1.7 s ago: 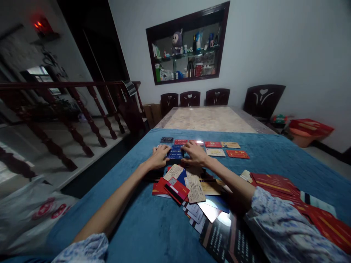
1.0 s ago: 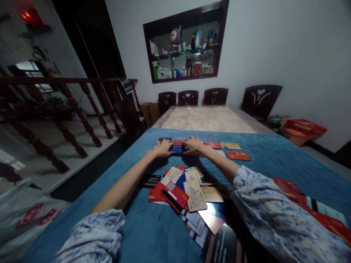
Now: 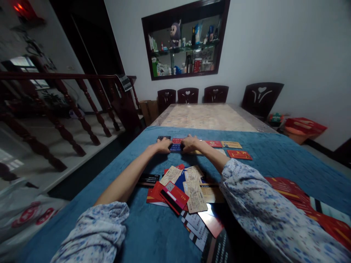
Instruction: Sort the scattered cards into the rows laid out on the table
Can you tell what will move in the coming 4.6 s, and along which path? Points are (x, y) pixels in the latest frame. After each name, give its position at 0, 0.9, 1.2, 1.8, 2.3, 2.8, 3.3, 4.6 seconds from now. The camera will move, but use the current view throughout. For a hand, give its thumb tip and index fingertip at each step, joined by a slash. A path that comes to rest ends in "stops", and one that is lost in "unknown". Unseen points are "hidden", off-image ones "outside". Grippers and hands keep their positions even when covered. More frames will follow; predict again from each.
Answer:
red card with gold print and black stripe: (174, 198) hidden hidden (174, 194) (175, 194) (174, 187) (175, 183) (171, 172)
left hand: (168, 153)/(174, 148) (165, 151)/(172, 145) (163, 158)/(168, 153) (166, 181)/(170, 179) (168, 204)/(174, 188) (170, 194)/(174, 183) (170, 191)/(171, 187) (161, 175)/(170, 167)
right hand: (184, 153)/(183, 149) (182, 150)/(180, 144) (182, 153)/(179, 151) (177, 170)/(174, 169) (176, 180)/(176, 180) (180, 192)/(181, 187) (183, 194)/(180, 186) (183, 172)/(177, 165)

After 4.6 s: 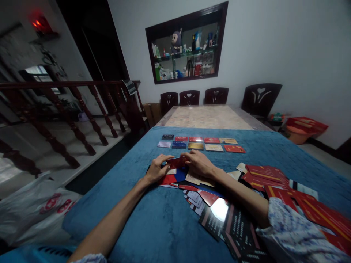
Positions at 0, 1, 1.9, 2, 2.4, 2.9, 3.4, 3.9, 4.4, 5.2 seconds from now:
red card with gold print and black stripe: (175, 163) (177, 160) (188, 157) (191, 156) (204, 155) (220, 155) (232, 151) (235, 147) stops
left hand: (167, 165)/(174, 158) (170, 167)/(175, 156) (180, 164)/(182, 153) (183, 163)/(185, 153) (195, 162)/(198, 153) (211, 161)/(213, 153) (224, 158)/(224, 152) (227, 151)/(226, 147) stops
right hand: (186, 163)/(180, 157) (186, 164)/(179, 153) (197, 162)/(191, 151) (199, 162)/(194, 150) (211, 162)/(207, 151) (227, 162)/(223, 153) (240, 158)/(237, 153) (242, 152)/(241, 148) (242, 151)/(240, 148) (241, 150)/(236, 148)

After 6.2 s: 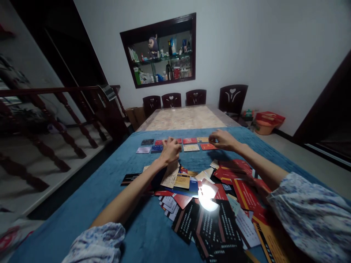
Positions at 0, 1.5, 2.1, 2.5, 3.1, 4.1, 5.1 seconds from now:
left hand: (179, 150)/(181, 153) (154, 178)/(147, 180) (148, 180)/(146, 183) (145, 176)/(146, 180) (142, 170)/(148, 169) (140, 173)/(144, 164) (144, 173)/(146, 164)
right hand: (213, 142)/(210, 144) (156, 172)/(152, 173) (157, 171)/(152, 171) (153, 168)/(152, 169) (154, 163)/(151, 164) (156, 166)/(150, 160) (157, 166)/(152, 156)

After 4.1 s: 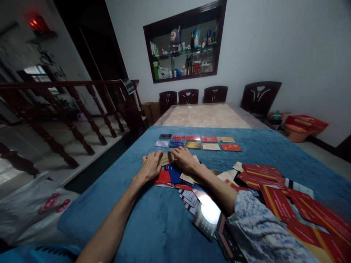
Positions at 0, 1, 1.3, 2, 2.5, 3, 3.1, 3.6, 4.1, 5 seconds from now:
beige printed card: (166, 159) (168, 157) (170, 157) (180, 153) (193, 148) (207, 144) (209, 143) (214, 142) stops
left hand: (159, 164)/(163, 156) (163, 164)/(164, 156) (163, 164)/(165, 157) (171, 160)/(175, 153) (184, 155)/(186, 151) (195, 150)/(197, 148) (197, 149)/(199, 147) (203, 147)/(204, 145) (203, 149)/(204, 148) (203, 149)/(205, 148)
right hand: (174, 159)/(169, 153) (176, 160)/(171, 149) (175, 162)/(174, 154) (187, 157)/(185, 151) (198, 154)/(198, 149) (210, 150)/(211, 147) (212, 150)/(212, 146) (216, 149)/(217, 146) (217, 149)/(217, 147) (220, 148)/(217, 149)

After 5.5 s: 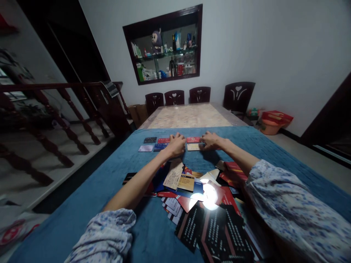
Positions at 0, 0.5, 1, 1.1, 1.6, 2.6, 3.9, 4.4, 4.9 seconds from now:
blue card with white print: (159, 179) (159, 179) (159, 179) (159, 179) (163, 177) (151, 178) (150, 176) (148, 171) (148, 169)
left hand: (182, 148)/(186, 145) (164, 155)/(170, 153) (157, 168)/(161, 166) (157, 169)/(162, 167) (163, 178)/(168, 173) (144, 175)/(152, 171) (145, 182)/(149, 178) (142, 173)/(146, 177) (140, 170)/(147, 168)
right hand: (201, 148)/(202, 145) (195, 148)/(192, 146) (179, 158)/(175, 157) (176, 160)/(172, 159) (173, 167)/(169, 167) (157, 177)/(155, 173) (160, 178)/(155, 172) (156, 169)/(155, 169) (158, 165)/(157, 166)

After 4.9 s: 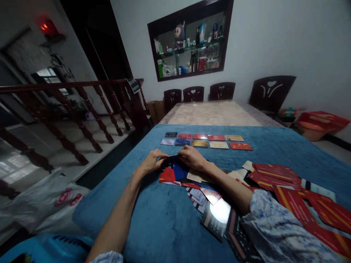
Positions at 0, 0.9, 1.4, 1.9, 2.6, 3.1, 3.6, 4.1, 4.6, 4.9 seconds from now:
blue card with white print: (173, 159) (173, 155) (174, 153) (174, 152) (179, 145) (182, 141) stops
left hand: (164, 159)/(170, 159) (161, 156)/(166, 154) (164, 154)/(167, 151) (167, 159)/(170, 147) (172, 152)/(176, 144) (177, 146)/(180, 141) (176, 146)/(180, 142) (176, 146)/(179, 143) (175, 146)/(179, 141) (171, 146)/(175, 143)
right hand: (181, 157)/(179, 158) (182, 157)/(176, 151) (183, 156)/(176, 148) (181, 157)/(179, 147) (186, 152)/(185, 144) (189, 146)/(189, 141) (188, 145)/(189, 141) (188, 146)/(188, 142) (188, 147)/(188, 141) (186, 143)/(186, 139)

